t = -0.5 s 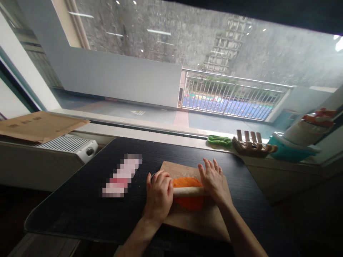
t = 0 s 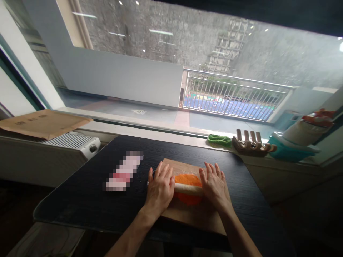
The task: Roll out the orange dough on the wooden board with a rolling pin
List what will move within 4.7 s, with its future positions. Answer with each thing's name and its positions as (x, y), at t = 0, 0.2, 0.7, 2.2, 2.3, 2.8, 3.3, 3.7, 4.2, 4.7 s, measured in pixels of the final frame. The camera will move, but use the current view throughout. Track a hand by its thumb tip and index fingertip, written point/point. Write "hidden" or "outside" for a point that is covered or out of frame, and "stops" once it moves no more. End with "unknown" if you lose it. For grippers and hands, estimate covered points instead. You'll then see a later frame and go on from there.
wooden rolling pin: (187, 189) (186, 196) (188, 189) (194, 181) (194, 182) (194, 184) (194, 186) (194, 187) (193, 191) (190, 192)
left hand: (172, 179)/(174, 171) (170, 191)/(174, 179) (173, 176)/(175, 170) (179, 168)/(183, 159) (181, 167)/(182, 157) (184, 167)/(182, 158) (184, 171)/(180, 162) (185, 171)/(181, 162) (183, 173)/(180, 163) (181, 171)/(179, 162)
right hand: (202, 172)/(206, 165) (202, 182)/(206, 173) (206, 174)/(206, 166) (214, 179)/(210, 177) (213, 177)/(209, 175) (210, 179)/(207, 176) (208, 186)/(208, 177) (207, 186)/(208, 177) (206, 198)/(208, 184) (201, 216)/(204, 192)

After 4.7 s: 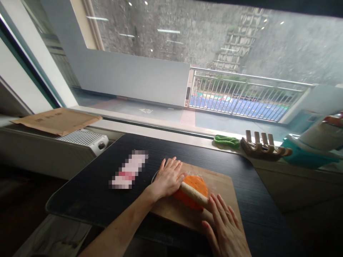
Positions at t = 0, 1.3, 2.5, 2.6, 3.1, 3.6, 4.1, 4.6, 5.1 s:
wooden rolling pin: (194, 194) (197, 188) (192, 189) (191, 194) (190, 195) (190, 193) (190, 191) (190, 189) (198, 178)
left hand: (186, 172)/(184, 163) (194, 163)/(189, 155) (182, 176)/(180, 164) (179, 182)/(179, 168) (178, 185)/(178, 169) (178, 183)/(177, 168) (178, 184)/(177, 167) (177, 183)/(178, 167) (165, 170)/(170, 168)
right hand: (205, 220)/(209, 196) (203, 211)/(211, 188) (201, 198)/(207, 182) (200, 208)/(206, 187) (199, 206)/(205, 185) (199, 203)/(204, 183) (199, 203)/(204, 183) (200, 202)/(203, 183) (216, 193)/(212, 187)

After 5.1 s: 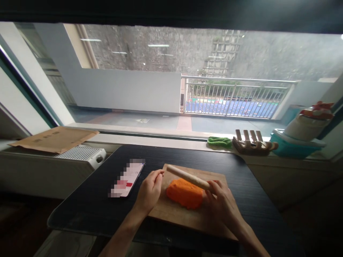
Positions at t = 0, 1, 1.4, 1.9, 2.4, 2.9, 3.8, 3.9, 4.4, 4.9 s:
wooden rolling pin: (193, 179) (204, 181) (203, 181) (204, 182) (204, 183) (204, 182) (189, 181) (189, 186) stops
left hand: (160, 175)/(165, 172) (178, 181)/(176, 176) (179, 178)/(178, 176) (171, 192)/(175, 183) (166, 197)/(170, 179) (174, 196)/(176, 179) (177, 174)/(174, 165) (177, 179)/(174, 170) (177, 177)/(175, 169) (177, 175)/(174, 167)
right hand: (210, 191)/(206, 186) (218, 193)/(217, 186) (218, 194)/(217, 187) (218, 195)/(218, 187) (218, 197)/(220, 188) (218, 197)/(219, 187) (201, 180)/(201, 173) (201, 186)/(201, 177) (199, 185)/(202, 174) (199, 183)/(201, 173)

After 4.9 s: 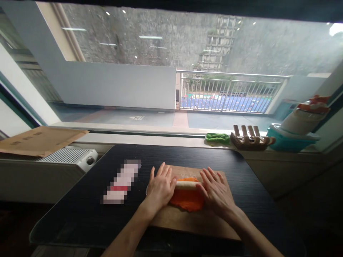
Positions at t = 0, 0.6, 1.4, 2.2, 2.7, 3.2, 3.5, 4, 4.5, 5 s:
wooden rolling pin: (188, 186) (189, 184) (188, 176) (189, 192) (189, 191) (189, 188) (190, 199) (190, 196) (189, 194) (181, 187)
left hand: (175, 174)/(172, 166) (175, 174)/(173, 168) (175, 164)/(173, 160) (171, 193)/(172, 178) (171, 195)/(172, 178) (172, 191)/(172, 176) (169, 206)/(172, 186) (170, 203)/(171, 183) (169, 205)/(170, 185) (165, 209)/(169, 191)
right hand: (198, 182)/(200, 171) (197, 182)/(199, 171) (194, 171)/(198, 162) (196, 207)/(200, 184) (195, 206)/(200, 184) (194, 199)/(199, 179) (196, 218)/(200, 191) (195, 215)/(199, 188) (194, 209)/(196, 186) (179, 173)/(182, 165)

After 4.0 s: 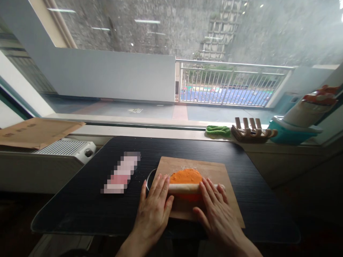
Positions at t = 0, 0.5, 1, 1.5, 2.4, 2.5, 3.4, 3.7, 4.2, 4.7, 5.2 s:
wooden rolling pin: (190, 188) (188, 186) (180, 180) (180, 184) (182, 189) (179, 186) (177, 187) (171, 182) (171, 181) (173, 184) (175, 178)
left hand: (170, 195)/(171, 176) (169, 197)/(170, 178) (165, 201)/(168, 183) (165, 201)/(169, 189) (163, 209)/(168, 196) (162, 207)/(166, 194) (157, 210)/(166, 200) (156, 204)/(160, 192) (155, 203)/(158, 191) (158, 206)/(161, 193) (157, 199)/(162, 187)
right hand: (194, 206)/(199, 181) (194, 201)/(196, 179) (179, 166)/(181, 158) (179, 170)/(182, 161) (177, 177)/(178, 166) (175, 174)/(176, 164) (168, 174)/(170, 165) (162, 167)/(165, 159) (161, 166)/(164, 160) (168, 166)/(167, 160) (191, 148)/(186, 148)

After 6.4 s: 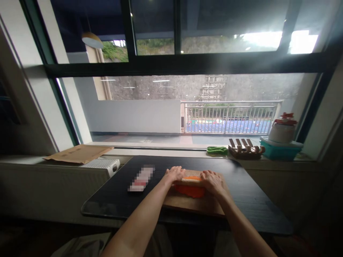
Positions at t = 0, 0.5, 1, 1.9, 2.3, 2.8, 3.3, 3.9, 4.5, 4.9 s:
right hand: (203, 174)/(203, 176) (199, 177)/(201, 173) (200, 176)/(201, 174) (200, 181)/(201, 178) (200, 177)/(200, 177) (200, 178)/(200, 178) (201, 176)/(200, 177) (201, 178)/(201, 176) (200, 181)/(201, 177) (200, 175)/(200, 175)

